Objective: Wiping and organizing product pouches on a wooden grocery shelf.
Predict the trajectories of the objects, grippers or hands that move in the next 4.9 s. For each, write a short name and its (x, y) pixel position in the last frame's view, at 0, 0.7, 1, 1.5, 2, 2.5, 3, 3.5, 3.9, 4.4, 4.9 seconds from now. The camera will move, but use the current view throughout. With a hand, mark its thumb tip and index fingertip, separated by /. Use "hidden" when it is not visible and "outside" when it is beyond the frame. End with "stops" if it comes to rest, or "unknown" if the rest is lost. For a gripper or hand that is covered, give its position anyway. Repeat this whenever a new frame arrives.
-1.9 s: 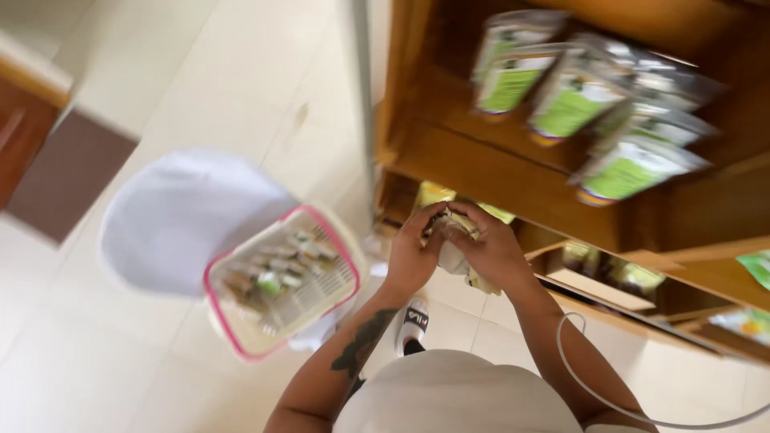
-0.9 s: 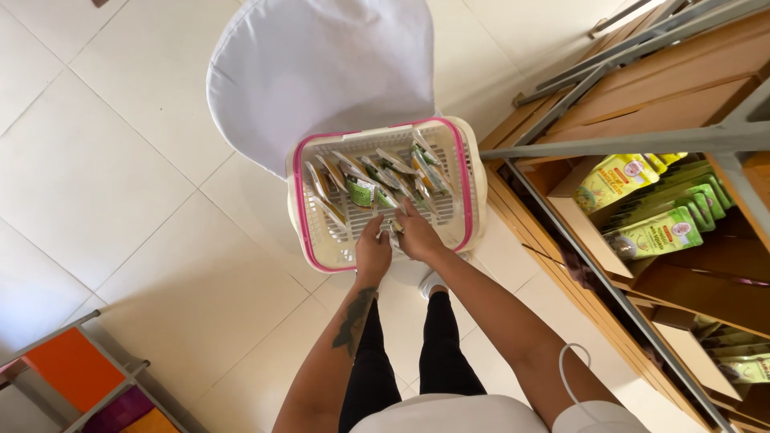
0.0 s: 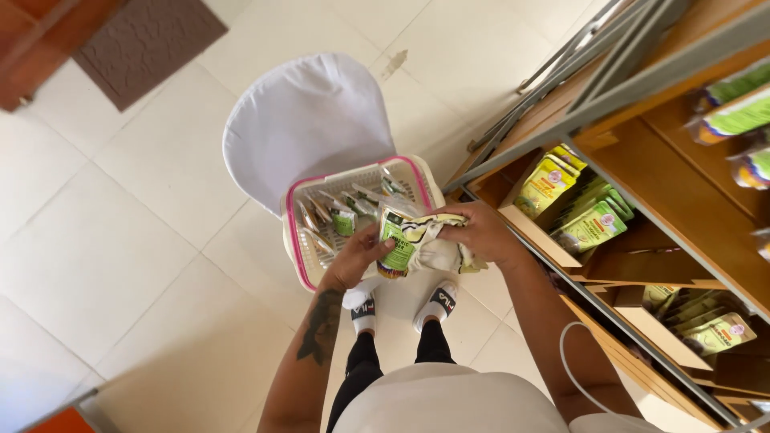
cream and yellow patterned cloth: (440, 244) (469, 204) (444, 232) (480, 246) (617, 300) outside outside (763, 253) (767, 254) outside (624, 260)
green-label turmeric ginger pouch: (398, 239) (441, 236) (437, 204) (410, 190) (583, 192) outside outside outside outside outside outside
left hand: (398, 243)/(397, 228) (417, 222)/(437, 212) (403, 208)/(422, 195) (375, 182)/(393, 169) (596, 206)/(587, 170) outside outside outside outside outside (630, 221)/(643, 206)
right hand: (437, 238)/(431, 218) (478, 234)/(459, 204) (463, 271)/(436, 242) (493, 259)/(488, 232) (624, 285)/(644, 244) outside outside outside outside outside (624, 234)/(632, 212)

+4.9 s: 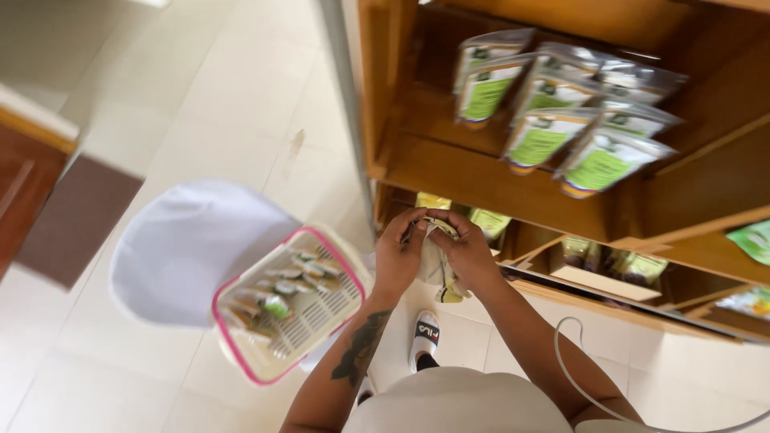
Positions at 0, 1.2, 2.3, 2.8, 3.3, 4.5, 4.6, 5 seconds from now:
cream and yellow patterned cloth: (438, 255) (324, 307) (275, 314) (302, 300) (351, 303) (489, 221) (493, 209) (482, 207)
green-label turmeric ginger pouch: hidden (317, 278) (294, 274) (303, 258) (298, 267) (469, 181) (477, 169) (496, 132)
left hand: (423, 224)/(425, 210) (308, 301)/(303, 291) (265, 290)/(287, 282) (262, 275)/(284, 252) (249, 260)/(272, 238) (471, 202)/(460, 166) (475, 192)/(461, 155) (496, 152)/(481, 126)
right hand: (431, 234)/(431, 214) (323, 296)/(322, 284) (281, 349)/(260, 325) (314, 329)/(282, 305) (365, 309)/(346, 284) (505, 186)/(504, 184) (514, 174)/(511, 169) (489, 179)/(488, 167)

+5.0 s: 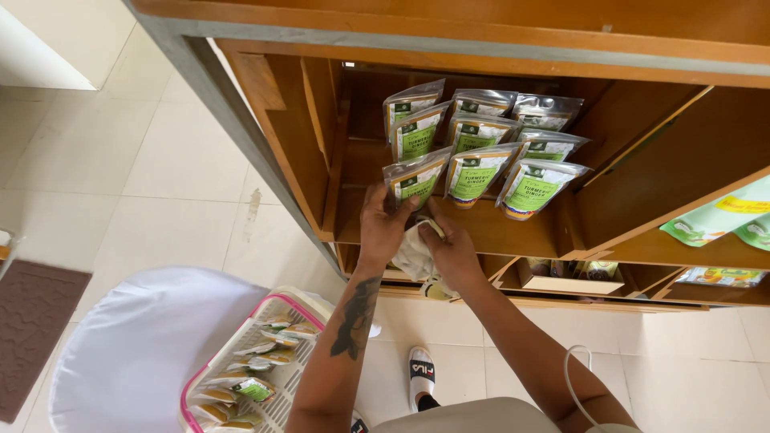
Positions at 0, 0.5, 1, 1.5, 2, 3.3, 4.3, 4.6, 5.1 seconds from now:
cream and yellow patterned cloth: (417, 255) (415, 246) (410, 242) (415, 252) (451, 246) (240, 418) (280, 385) (258, 408) (275, 428)
green-label turmeric ginger pouch: (416, 179) (416, 164) (415, 160) (403, 162) stops
green-label turmeric ginger pouch: hidden hidden hidden hidden hidden (225, 389) (258, 365) (231, 413) outside
left hand: (418, 200)/(400, 178) (425, 180)/(403, 165) (421, 174)/(405, 157) (404, 201)/(379, 173) (380, 267)/(371, 245) (220, 416)/(242, 390) (249, 396)/(256, 391) (223, 425)/(222, 414) outside
right hand: (417, 227)/(415, 215) (419, 217)/(426, 187) (414, 214)/(421, 184) (409, 245)/(422, 206) (437, 268)/(418, 241) outside (271, 374)/(272, 365) (251, 408)/(258, 401) (255, 407)/(256, 393)

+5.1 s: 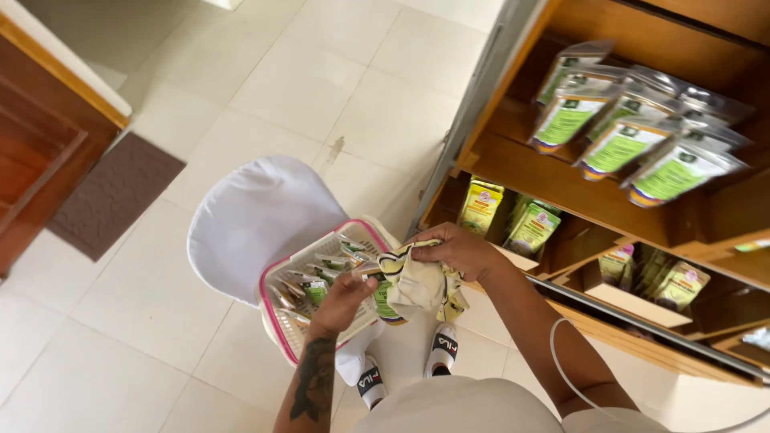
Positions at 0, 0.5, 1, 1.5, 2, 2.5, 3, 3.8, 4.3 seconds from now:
cream and yellow patterned cloth: (421, 280) (462, 268) (425, 230) (422, 204) (452, 263) (604, 250) (694, 220) (676, 225) (683, 232)
green-label turmeric ginger pouch: (385, 296) (418, 283) (417, 260) (416, 255) (397, 219) (564, 209) (658, 189) (683, 181) (689, 188)
left hand: (379, 275)/(371, 292) (413, 259)/(422, 254) (380, 229)/(415, 232) (409, 260)/(392, 224) (364, 199)/(397, 190) (588, 220)/(588, 186) (656, 200)/(642, 172) (680, 190)/(666, 164) (691, 199)/(695, 165)
right hand: (413, 256)/(408, 250) (472, 231)/(464, 220) (424, 258)/(415, 219) (420, 230)/(417, 191) (461, 270)/(450, 244) (605, 215)/(609, 206) (718, 183)/(717, 182) (693, 207)/(721, 192) (693, 218)/(729, 199)

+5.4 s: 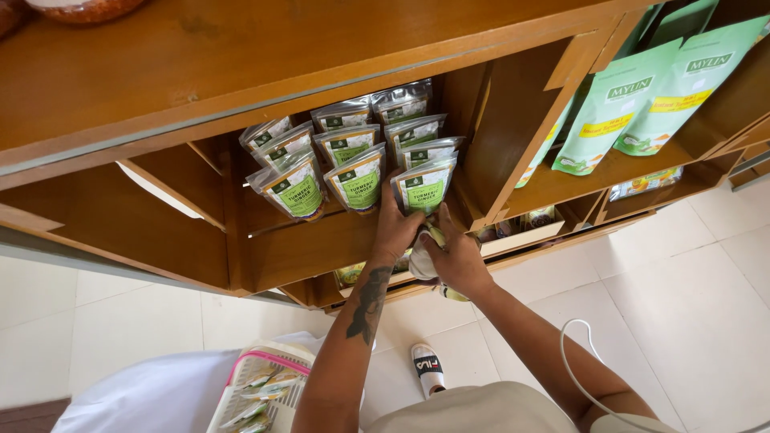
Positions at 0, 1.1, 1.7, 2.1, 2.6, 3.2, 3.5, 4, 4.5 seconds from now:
cream and yellow patterned cloth: (427, 259) (419, 274) (338, 339) (286, 412) outside (267, 429) (266, 426) (279, 426) outside
green-label turmeric ginger pouch: hidden hidden hidden hidden (227, 418) (245, 406) (248, 407) (257, 417) outside
left hand: (424, 217)/(403, 170) (407, 244)/(391, 210) (317, 323)/(316, 304) (260, 403)/(258, 387) outside/(248, 429) outside/(247, 427) outside/(255, 430) outside outside
right hand: (421, 240)/(438, 206) (407, 256)/(424, 213) (320, 324)/(319, 293) (262, 399)/(261, 377) outside (258, 422)/(255, 406) (257, 424)/(250, 414) (262, 421)/(260, 415) outside

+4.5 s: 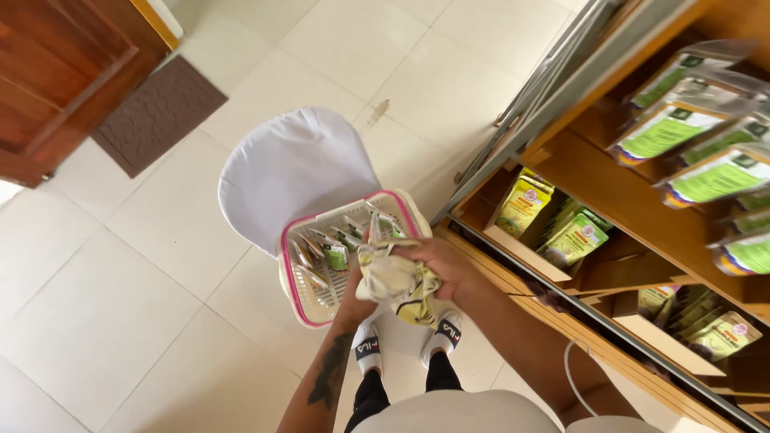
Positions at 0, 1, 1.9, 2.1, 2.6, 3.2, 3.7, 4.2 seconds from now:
cream and yellow patterned cloth: (396, 283) (474, 297) (505, 284) (507, 289) (508, 291) (432, 298) (488, 315) (664, 313)
green-label turmeric ginger pouch: (383, 241) (426, 282) (425, 264) (427, 265) (420, 265) (419, 245) (475, 250) (640, 249)
left hand: (396, 273)/(379, 224) (376, 268)/(429, 263) (368, 248)/(439, 245) (363, 244)/(435, 243) (351, 243)/(430, 241) (399, 266)/(427, 243) (496, 304)/(486, 247) (661, 288)/(649, 238)
right hand: (398, 253)/(397, 250) (501, 260)/(492, 240) (497, 253)/(475, 246) (489, 254)/(477, 241) (464, 258)/(479, 216) (459, 260)/(454, 229) (505, 279)/(481, 269) (693, 287)/(682, 281)

